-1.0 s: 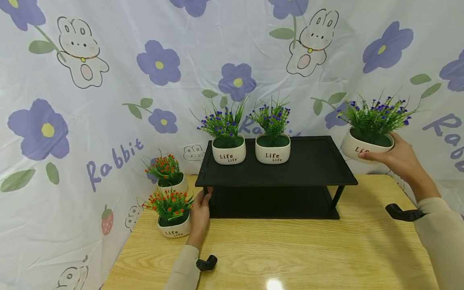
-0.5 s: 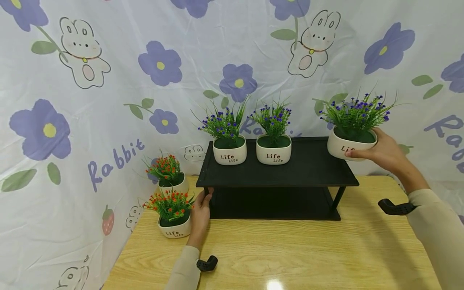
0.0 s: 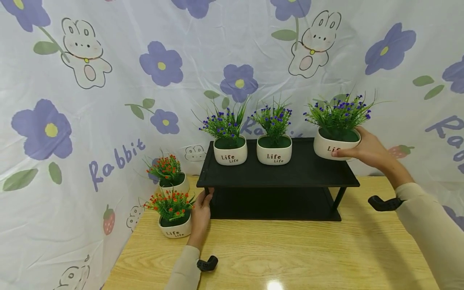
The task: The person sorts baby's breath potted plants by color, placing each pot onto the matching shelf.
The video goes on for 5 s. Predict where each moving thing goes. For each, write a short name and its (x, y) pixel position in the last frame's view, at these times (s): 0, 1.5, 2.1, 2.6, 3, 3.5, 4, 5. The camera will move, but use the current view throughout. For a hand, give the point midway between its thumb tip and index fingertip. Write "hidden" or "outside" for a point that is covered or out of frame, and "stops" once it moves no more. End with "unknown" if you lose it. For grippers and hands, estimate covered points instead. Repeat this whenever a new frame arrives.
purple flower plant in white pot: (338, 134) (319, 142) stops
right hand: (335, 137) (317, 145) (318, 145) (333, 142) (348, 148) (354, 165) (340, 184) (327, 188)

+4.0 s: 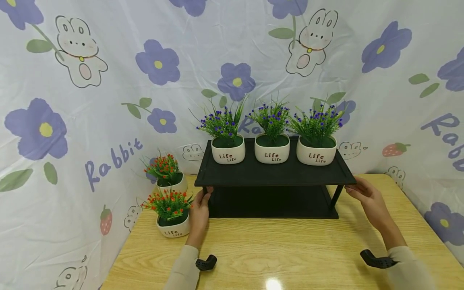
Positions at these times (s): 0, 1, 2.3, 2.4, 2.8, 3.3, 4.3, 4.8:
left hand: (204, 189) (202, 189) (200, 206) (197, 211) (179, 220) (154, 218) (167, 215) (169, 218)
right hand: (338, 182) (325, 186) stops

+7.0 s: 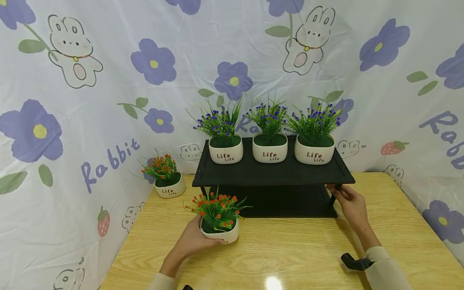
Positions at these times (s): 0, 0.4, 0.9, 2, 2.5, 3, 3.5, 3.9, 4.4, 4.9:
orange flower plant in white pot: (219, 221) (240, 220) (264, 219) (293, 211) (294, 207) (295, 203) (296, 194) (295, 191) (297, 189) (299, 189)
left hand: (212, 222) (233, 221) (256, 220) (282, 212) (285, 207) (285, 203) (286, 188) (285, 182) stops

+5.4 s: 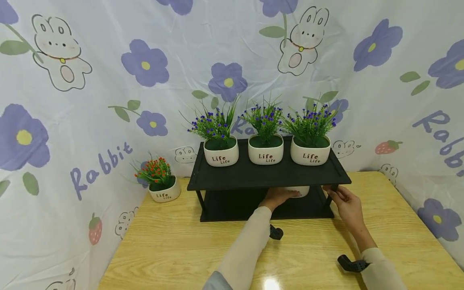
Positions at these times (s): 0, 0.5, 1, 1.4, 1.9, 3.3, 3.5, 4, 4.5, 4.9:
left hand: (286, 185) (284, 183) (264, 181) (251, 185) (233, 195) (169, 197) (163, 195) (150, 190) stops

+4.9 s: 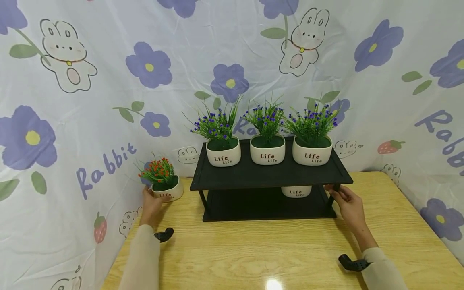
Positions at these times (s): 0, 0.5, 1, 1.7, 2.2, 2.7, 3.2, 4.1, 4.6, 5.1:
orange flower plant in white pot: (165, 180) (170, 182) (171, 183) (171, 183) (172, 183) (170, 183) (164, 185) (160, 188) (162, 193) (163, 200)
left hand: (154, 189) (163, 189) (166, 188) (168, 188) (168, 187) (165, 187) (160, 188) (157, 192) (160, 198) (160, 206)

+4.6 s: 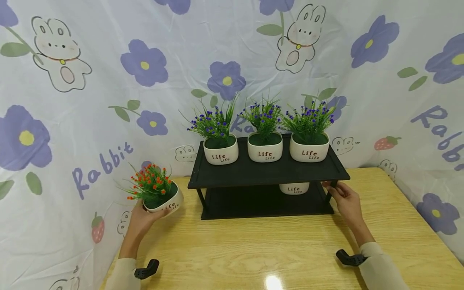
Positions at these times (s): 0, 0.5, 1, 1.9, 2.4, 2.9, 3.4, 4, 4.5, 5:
orange flower plant in white pot: (160, 192) (161, 199) (166, 204) (188, 208) (210, 207) (231, 210) (245, 213) (248, 217) (247, 213) (246, 208)
left hand: (158, 197) (158, 205) (164, 209) (185, 211) (206, 212) (228, 217) (241, 217) (242, 223) (241, 216) (240, 210)

